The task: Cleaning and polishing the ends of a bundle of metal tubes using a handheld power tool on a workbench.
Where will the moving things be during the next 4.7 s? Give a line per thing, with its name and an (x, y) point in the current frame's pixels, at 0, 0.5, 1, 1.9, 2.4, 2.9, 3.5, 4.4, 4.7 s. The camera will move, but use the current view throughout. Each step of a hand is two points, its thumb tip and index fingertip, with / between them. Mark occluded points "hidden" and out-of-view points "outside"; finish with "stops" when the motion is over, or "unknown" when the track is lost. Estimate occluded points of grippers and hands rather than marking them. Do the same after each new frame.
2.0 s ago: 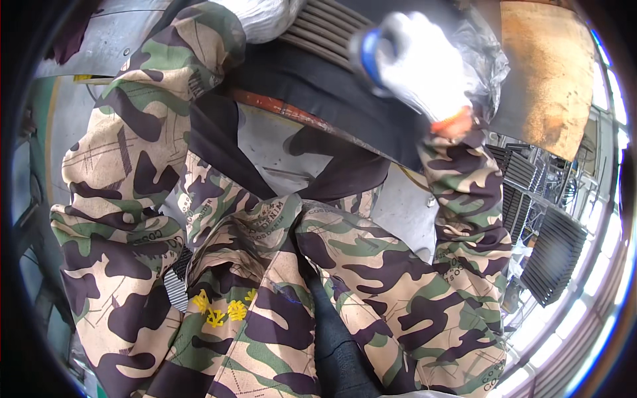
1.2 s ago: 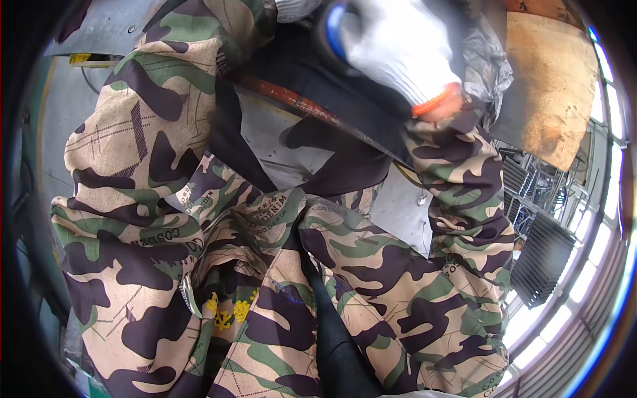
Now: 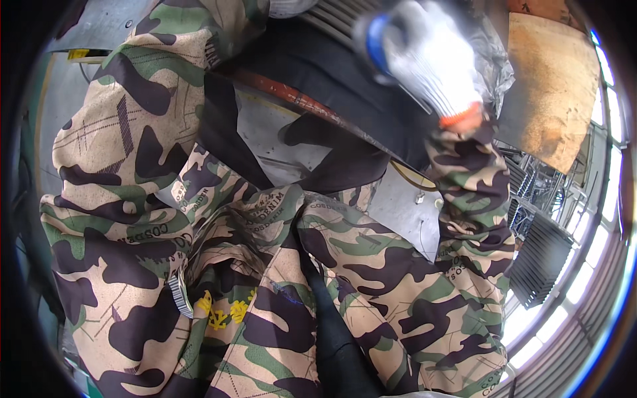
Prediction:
blue handheld orbital sander: (386, 45) (354, 23) (364, 19) (416, 56) (388, 31) (360, 16) (359, 19) (413, 41) (404, 50)
bundle of metal tubes: (338, 18) (316, 18) (331, 25) (353, 36) (347, 34) (337, 36) (336, 39) (340, 55) (336, 49)
right hand: (392, 28)/(395, 15) (366, 1)/outside outside (423, 40)/(428, 33) (400, 10)/(408, 6) outside outside (412, 35)/(410, 24) (416, 49)/(414, 33)

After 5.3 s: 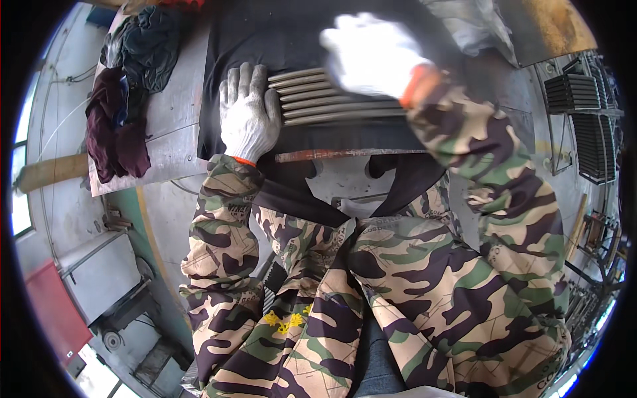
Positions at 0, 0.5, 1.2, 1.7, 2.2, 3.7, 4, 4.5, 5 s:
blue handheld orbital sander: (338, 66) (353, 64) (317, 66) (380, 65) (374, 59) (360, 78) (402, 70) (387, 81) (370, 56)
bundle of metal tubes: (326, 98) (326, 99) (327, 101) (334, 95) (333, 89) (320, 80) (343, 68) (336, 76) (322, 76)
left hand: (267, 93)/(257, 68) (267, 95)/(258, 71) (269, 93)/(258, 70) (266, 90)/(255, 70) (267, 76)/(256, 57) (279, 58)/(257, 40) (277, 48)/(256, 33) (263, 61)/(259, 45) (295, 70)/(284, 42)
right hand: (339, 55)/(335, 44) (357, 48)/(363, 41) (318, 50)/(320, 42) (371, 47)/(377, 40) (369, 42)/(376, 36) (352, 59)/(353, 49) (387, 52)/(386, 43) (388, 59)/(396, 54) (376, 44)/(378, 37)

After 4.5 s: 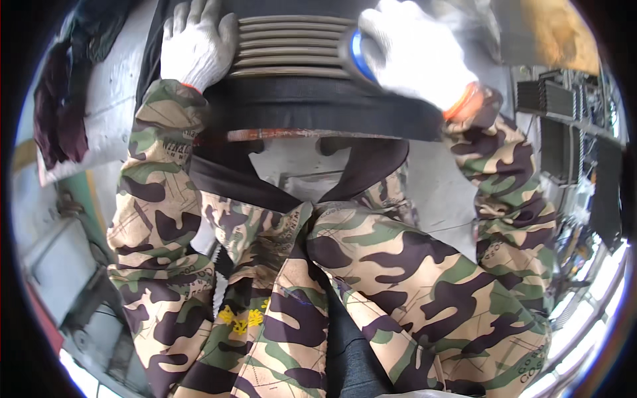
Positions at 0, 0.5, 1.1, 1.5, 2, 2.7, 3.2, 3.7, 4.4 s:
blue handheld orbital sander: (365, 54) (349, 26) (398, 20) (362, 25) (358, 20) (351, 32) (306, 30) (315, 25) (312, 37)
bundle of metal tubes: (304, 46) (289, 43) (296, 36) (300, 30) (299, 32) (276, 40) (271, 33) (283, 24) (281, 36)
left hand: (224, 21)/(224, 4) (259, 34)/(252, 2) (298, 32)/outside (299, 16)/outside (310, 11)/outside (259, 24)/outside (237, 4)/outside outside (239, 7)/outside
right hand: (371, 31)/(381, 27) (359, 13)/(362, 7) (402, 3)/outside (366, 7)/(375, 3) (362, 1)/outside (351, 14)/(355, 4) (299, 14)/outside (305, 2)/outside (298, 16)/(302, 4)

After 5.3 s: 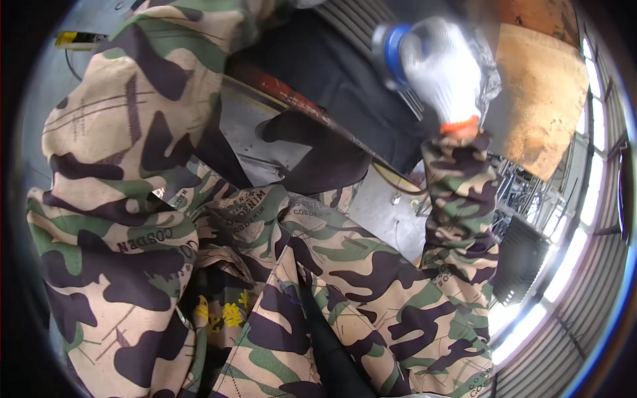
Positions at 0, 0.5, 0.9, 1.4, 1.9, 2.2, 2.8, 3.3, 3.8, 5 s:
blue handheld orbital sander: (400, 55) (415, 55) (386, 24) (379, 27) (376, 28) (372, 28) (396, 38) (422, 82) (428, 75) (396, 62)
bundle of metal tubes: (353, 22) (365, 25) (336, 7) (334, 11) (332, 11) (331, 10) (341, 11) (347, 24) (351, 35) (339, 28)
right hand: (413, 35)/(421, 30) (422, 29)/(432, 28) (409, 10)/(414, 8) (402, 9)/(410, 10) (404, 9)/(412, 7) (404, 7)/(412, 6) (420, 27)/(429, 28) (439, 75)/(449, 75) (441, 67)/(448, 65) (409, 53)/(415, 44)

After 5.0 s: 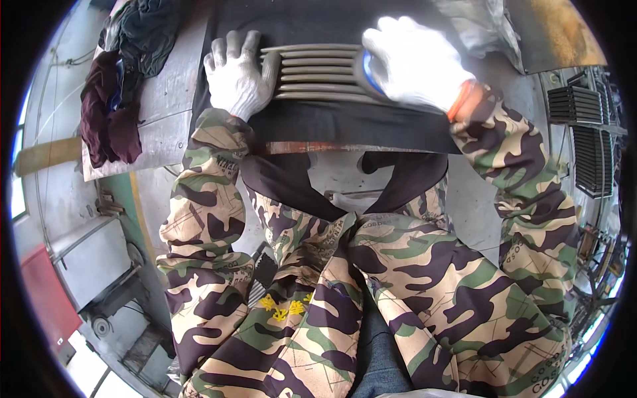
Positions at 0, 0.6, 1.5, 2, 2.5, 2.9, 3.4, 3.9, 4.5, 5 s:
blue handheld orbital sander: (376, 70) (339, 61) (352, 46) (356, 60) (344, 49) (347, 47) (361, 33) (362, 41) (333, 49) (373, 45)
bundle of metal tubes: (330, 73) (312, 67) (330, 63) (329, 53) (325, 63) (327, 62) (342, 66) (333, 64) (329, 70) (342, 66)
left hand: (272, 53)/(258, 32) (279, 44)/(262, 25) (296, 44)/(279, 22) (294, 31)/(274, 15) (290, 36)/(267, 18) (288, 33)/(266, 16) (291, 42)/(268, 21) (292, 44)/(268, 26) (284, 41)/(254, 25) (289, 44)/(258, 27)
right hand: (376, 56)/(378, 43) (336, 45)/(335, 34) (340, 32)/(343, 22) (342, 47)/(343, 36) (333, 31)/(337, 21) (336, 29)/(341, 21) (338, 16)/(343, 6) (350, 24)/(353, 13) (323, 26)/(328, 16) (360, 26)/(364, 12)

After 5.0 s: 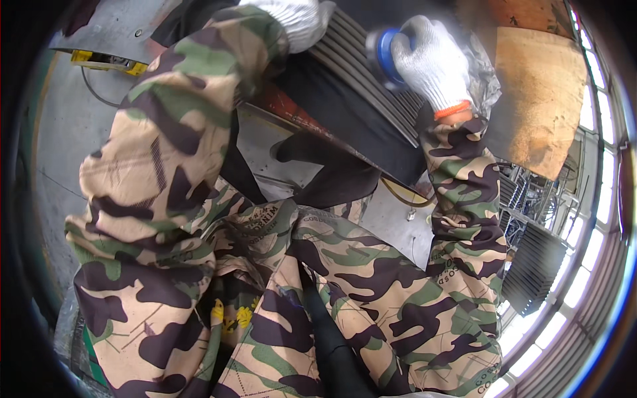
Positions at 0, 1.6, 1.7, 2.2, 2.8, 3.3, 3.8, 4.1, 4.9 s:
blue handheld orbital sander: (393, 57) (399, 87) (392, 76) (373, 46) (369, 43) (369, 47) (368, 39) (370, 46) (385, 58)
bundle of metal tubes: (350, 54) (344, 50) (339, 46) (335, 37) (334, 34) (332, 39) (334, 40) (335, 45) (345, 41)
left hand: (323, 1)/outside outside outside outside outside outside outside (321, 4)/outside outside
right hand: (399, 36)/(408, 29) (406, 69)/(414, 63) (400, 61)/(409, 53) (380, 27)/(389, 18) (376, 23)/(384, 17) (374, 24)/(384, 18) (382, 16)/(391, 12) (382, 21)/(392, 15) (399, 35)/(408, 31)

